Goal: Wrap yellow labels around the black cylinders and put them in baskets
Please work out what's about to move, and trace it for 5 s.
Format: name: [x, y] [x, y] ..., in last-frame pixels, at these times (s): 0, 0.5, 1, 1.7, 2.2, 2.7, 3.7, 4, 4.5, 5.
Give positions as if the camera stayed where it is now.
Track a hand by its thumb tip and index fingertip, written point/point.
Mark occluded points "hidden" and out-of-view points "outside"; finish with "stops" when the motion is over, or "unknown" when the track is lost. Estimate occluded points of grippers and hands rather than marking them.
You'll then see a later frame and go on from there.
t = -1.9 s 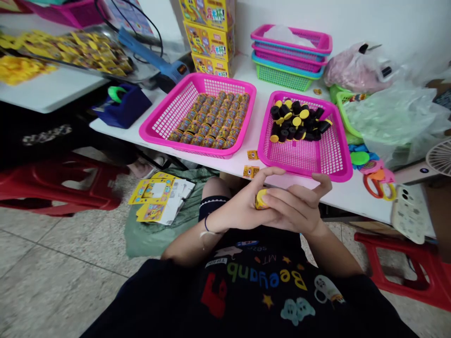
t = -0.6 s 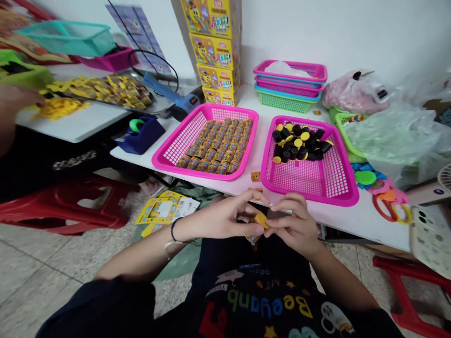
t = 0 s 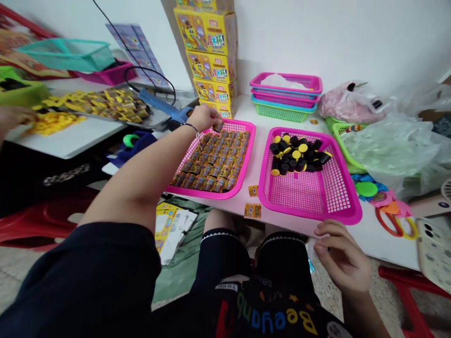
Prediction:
black cylinder with yellow cap: hidden hidden [309, 144] [307, 246] [303, 239] [291, 244] [275, 260] [268, 249] [266, 249] [268, 245]
yellow printed label sleeve: [252, 210] [252, 210] [252, 210] [252, 209] [272, 247] [275, 254] [265, 263] [262, 252] hidden hidden
right hand: [317, 243]/[317, 245] [317, 199]/[318, 199] [299, 148]/[299, 142] [308, 252]/[311, 231] [302, 246]/[308, 227] [291, 251]/[291, 228] [278, 281]/[278, 253] [278, 278]/[283, 239] [263, 259]/[264, 256] [263, 258]/[257, 259]

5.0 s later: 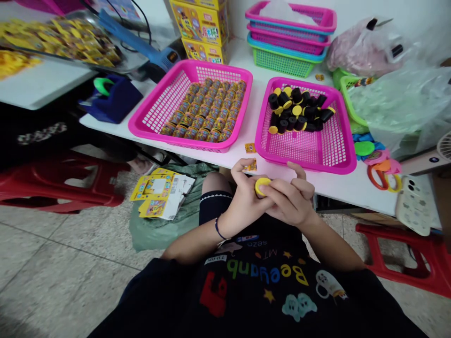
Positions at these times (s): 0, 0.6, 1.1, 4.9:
black cylinder with yellow cap: [263, 188] [260, 197] [258, 192] hidden
left hand: [271, 191]/[268, 188] [278, 214]/[276, 173] [272, 202]/[264, 172] [234, 164]/[245, 161]
right hand: [258, 200]/[252, 195] [260, 209]/[249, 212] [258, 201]/[254, 198] [411, 195]/[382, 189]

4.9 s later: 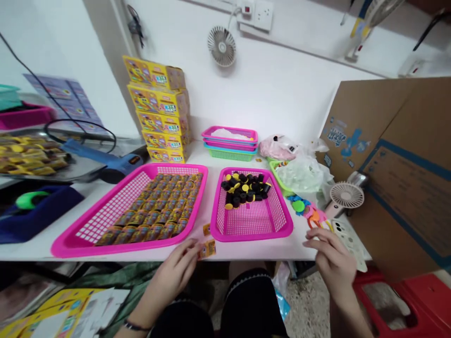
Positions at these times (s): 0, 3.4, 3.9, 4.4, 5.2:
left hand: [191, 256]/[203, 248] [203, 265]/[208, 259] [200, 255]/[211, 250] [200, 259]/[209, 254] [203, 257]/[211, 252]

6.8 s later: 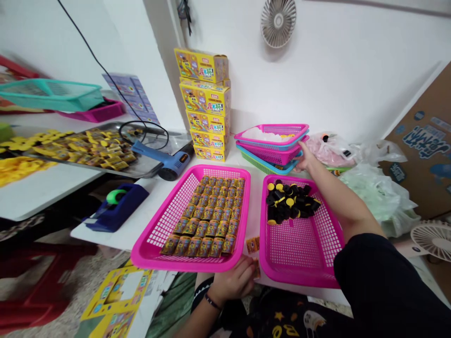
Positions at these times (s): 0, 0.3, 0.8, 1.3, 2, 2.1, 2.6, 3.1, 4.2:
nested pink and blue baskets with bag and yellow rings: [272, 140] [271, 140] [271, 140] [271, 142] [271, 142] [271, 142] [272, 140] [272, 142] [331, 170]
left hand: [247, 273]/[256, 268] [247, 273]/[257, 268] [247, 272]/[256, 268] [247, 270]/[257, 267] [247, 269]/[256, 267] [247, 269]/[256, 266] [247, 269]/[255, 266] [247, 269]/[256, 266] [250, 261]/[255, 260]

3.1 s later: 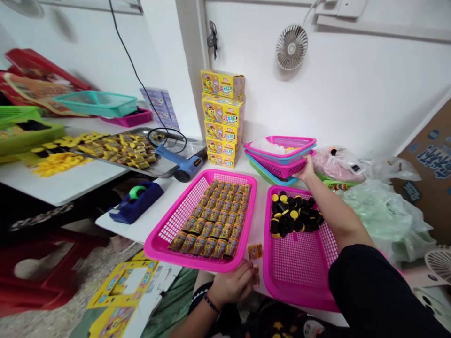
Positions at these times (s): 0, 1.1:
nested pink and blue baskets with bag and yellow rings: [280, 152] [336, 182]
right hand: [300, 153]/[295, 156] [377, 217]/[365, 200]

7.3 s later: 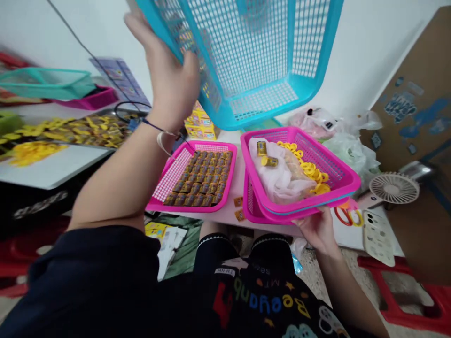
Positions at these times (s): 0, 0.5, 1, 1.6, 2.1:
light blue plastic basket: [218, 109] [163, 145] [194, 168] [189, 172] [189, 172]
labeled cylinder with yellow cap: [261, 148] [255, 153] stops

